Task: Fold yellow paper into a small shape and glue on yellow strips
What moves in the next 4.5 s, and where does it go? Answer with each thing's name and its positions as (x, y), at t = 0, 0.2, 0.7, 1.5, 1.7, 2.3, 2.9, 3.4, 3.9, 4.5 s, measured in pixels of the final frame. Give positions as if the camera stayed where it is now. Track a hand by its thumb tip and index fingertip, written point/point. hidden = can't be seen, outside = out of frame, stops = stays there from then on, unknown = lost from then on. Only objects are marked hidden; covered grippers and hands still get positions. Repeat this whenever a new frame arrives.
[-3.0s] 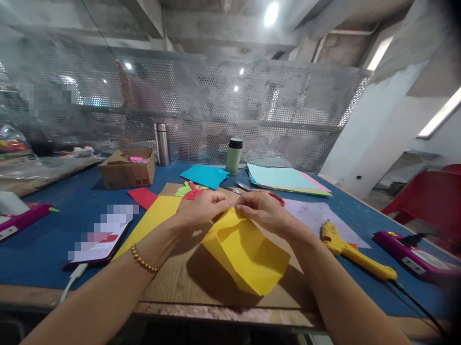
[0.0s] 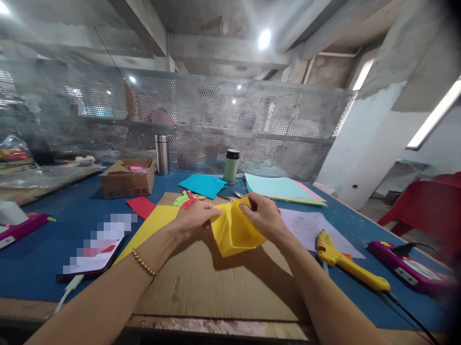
folded yellow paper: (237, 227) (233, 230) (230, 229) (232, 237) (232, 237) (231, 237) (231, 240) (230, 234) (231, 236) (230, 240)
left hand: (223, 213)/(218, 219) (223, 213)/(223, 217) (227, 209)/(230, 209) (231, 206)/(230, 217) (231, 206)/(233, 216) (232, 206)/(231, 217) (228, 207)/(227, 217) (226, 204)/(225, 212) (226, 206)/(225, 213) (227, 208)/(227, 213)
right hand: (243, 205)/(249, 209) (240, 202)/(240, 205) (234, 205)/(236, 199) (232, 208)/(238, 214) (232, 207)/(239, 213) (233, 205)/(240, 213) (230, 209)/(236, 217) (232, 204)/(240, 211) stops

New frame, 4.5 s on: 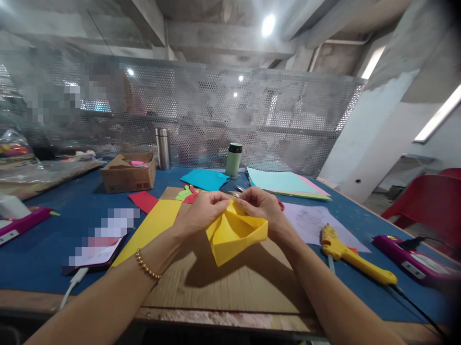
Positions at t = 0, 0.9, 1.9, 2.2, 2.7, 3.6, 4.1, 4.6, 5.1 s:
folded yellow paper: (234, 234) (230, 236) (229, 239) (229, 237) (229, 238) stops
right hand: (236, 200)/(242, 204) (235, 201)/(237, 206) (236, 203)/(232, 207) (236, 199)/(236, 205) (236, 203)/(241, 214) (234, 208)/(235, 211) (236, 207)/(233, 209) (239, 210)/(233, 212) (238, 210)/(234, 216)

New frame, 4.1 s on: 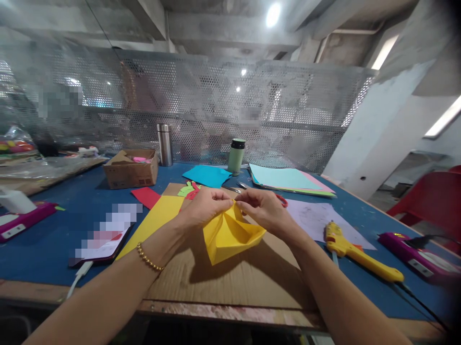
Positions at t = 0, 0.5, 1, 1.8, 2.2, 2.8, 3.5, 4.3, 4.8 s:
right hand: (239, 204)/(236, 206) (242, 206)/(236, 208) (241, 206)/(237, 212) (240, 211)/(241, 218) (241, 211)/(240, 219) (242, 208)/(234, 211) (238, 207)/(237, 214) stops

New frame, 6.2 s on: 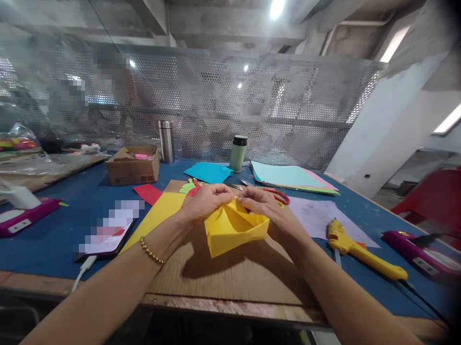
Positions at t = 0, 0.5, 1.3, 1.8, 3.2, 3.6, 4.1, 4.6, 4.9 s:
folded yellow paper: (235, 229) (235, 229) (234, 232) (233, 231) (237, 208) (230, 229) stops
left hand: (237, 197)/(232, 199) (238, 198)/(233, 200) (238, 195)/(234, 203) (241, 198)/(237, 202) (231, 190)/(232, 193) (236, 197)/(234, 201) (237, 198)/(234, 203) (233, 199)/(232, 203) (231, 199)/(230, 203)
right hand: (238, 201)/(239, 202) (239, 200)/(242, 206) (239, 203)/(243, 204) (239, 200)/(243, 203) (256, 187)/(256, 192) (239, 194)/(244, 202) (239, 194)/(244, 205) (238, 196)/(242, 200) (241, 198)/(238, 202)

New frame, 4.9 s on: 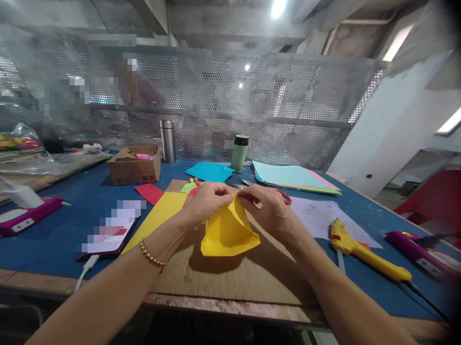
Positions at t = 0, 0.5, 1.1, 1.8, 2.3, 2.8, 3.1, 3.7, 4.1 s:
left hand: (233, 199)/(232, 203) (234, 200)/(232, 204) (235, 200)/(233, 204) (235, 200)/(232, 205) (236, 201)/(233, 206) (236, 201)/(235, 205) (235, 198)/(234, 203) (238, 195)/(233, 202) (242, 196)/(235, 204)

